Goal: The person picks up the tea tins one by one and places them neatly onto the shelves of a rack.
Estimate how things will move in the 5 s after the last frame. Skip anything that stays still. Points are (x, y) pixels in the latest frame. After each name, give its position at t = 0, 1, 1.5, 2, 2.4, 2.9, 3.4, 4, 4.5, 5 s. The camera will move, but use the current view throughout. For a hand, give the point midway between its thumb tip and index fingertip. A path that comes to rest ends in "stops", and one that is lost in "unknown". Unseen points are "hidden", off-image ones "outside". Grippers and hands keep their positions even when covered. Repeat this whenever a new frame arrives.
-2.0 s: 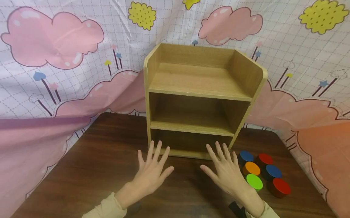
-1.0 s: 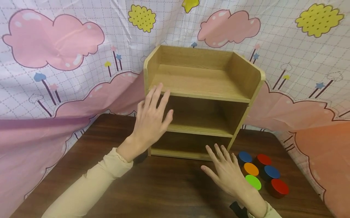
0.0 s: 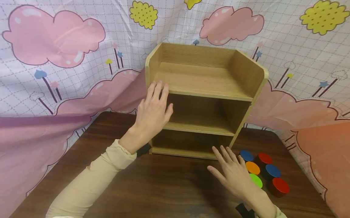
blue round tea tin: (247, 157) (247, 157) (247, 157) (244, 157) (244, 156) (244, 155) (245, 151) (246, 148) (248, 145) (250, 142)
right hand: (212, 156) (253, 152) (244, 152) (241, 154) (242, 154) (243, 152) (242, 149) (244, 146) (246, 142) (248, 140)

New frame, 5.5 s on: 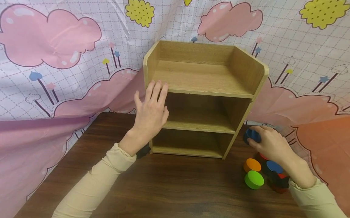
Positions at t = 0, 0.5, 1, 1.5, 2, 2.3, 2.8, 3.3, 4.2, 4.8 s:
blue round tea tin: (252, 137) (253, 135) (254, 132) (253, 129) (252, 124) (251, 122) (248, 115) (243, 106) (236, 90) (222, 80)
right hand: (249, 134) (251, 132) (250, 130) (250, 127) (249, 121) (249, 118) (247, 114) (241, 104) (235, 88) (220, 78)

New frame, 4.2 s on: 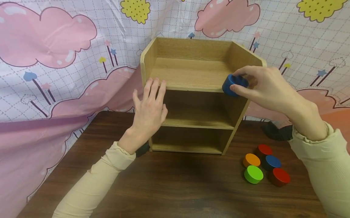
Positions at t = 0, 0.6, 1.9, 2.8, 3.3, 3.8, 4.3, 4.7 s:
blue round tea tin: (235, 85) (220, 76) (189, 74) (185, 75) stops
right hand: (234, 84) (218, 74) (188, 72) (184, 71) (192, 67) (205, 72) (214, 84) (220, 96)

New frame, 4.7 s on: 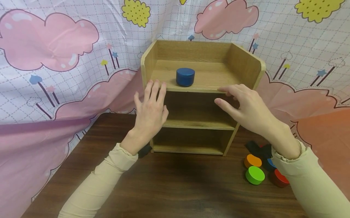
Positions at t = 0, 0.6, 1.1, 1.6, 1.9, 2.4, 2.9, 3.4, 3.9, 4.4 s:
orange round tea tin: (253, 162) (253, 162) (253, 162) (253, 162) (253, 162) (251, 161) (250, 159) (252, 148) (254, 140) (256, 133)
right hand: (219, 97) (230, 117) (237, 131) (245, 144) (246, 151) (246, 156) (248, 155) (251, 145) (252, 136) (253, 130)

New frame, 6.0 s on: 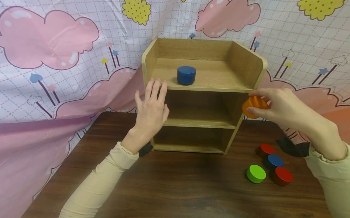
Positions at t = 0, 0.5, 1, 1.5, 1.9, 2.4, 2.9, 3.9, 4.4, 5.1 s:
orange round tea tin: (254, 107) (248, 96) (238, 80) (228, 74) (225, 74) stops
right hand: (249, 106) (244, 94) (233, 76) (224, 69) (221, 69) (219, 69) (219, 68) (236, 87) (244, 112) (243, 146)

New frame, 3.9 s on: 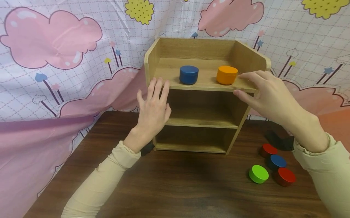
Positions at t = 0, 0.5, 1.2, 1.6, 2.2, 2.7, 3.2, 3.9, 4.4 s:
green round tea tin: (259, 174) (259, 174) (259, 174) (259, 174) (257, 174) (256, 174) (251, 172) (240, 157) (232, 146)
right hand: (238, 87) (247, 111) (245, 146) (246, 164) (250, 172) (253, 172) (248, 169) (237, 154) (229, 144)

